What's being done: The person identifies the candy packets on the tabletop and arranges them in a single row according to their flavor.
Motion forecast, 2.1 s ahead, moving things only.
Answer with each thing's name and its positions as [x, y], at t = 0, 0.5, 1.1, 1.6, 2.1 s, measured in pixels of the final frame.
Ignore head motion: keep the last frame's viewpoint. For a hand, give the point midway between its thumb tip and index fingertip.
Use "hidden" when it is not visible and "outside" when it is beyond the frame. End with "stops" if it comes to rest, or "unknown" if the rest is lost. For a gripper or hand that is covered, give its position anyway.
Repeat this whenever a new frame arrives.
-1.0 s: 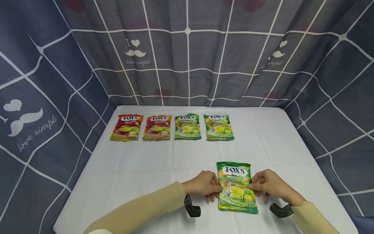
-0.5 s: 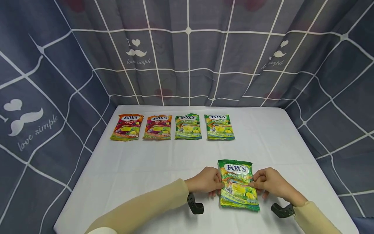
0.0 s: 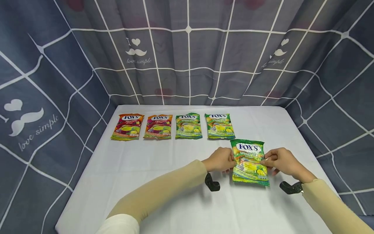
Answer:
green Fox's candy packet: [250, 162] [255, 141] [255, 129] [251, 126] [250, 126]
left hand: [234, 165] [241, 143] [243, 131] [240, 130] [239, 133]
right hand: [263, 164] [268, 142] [266, 130] [263, 126] [262, 125]

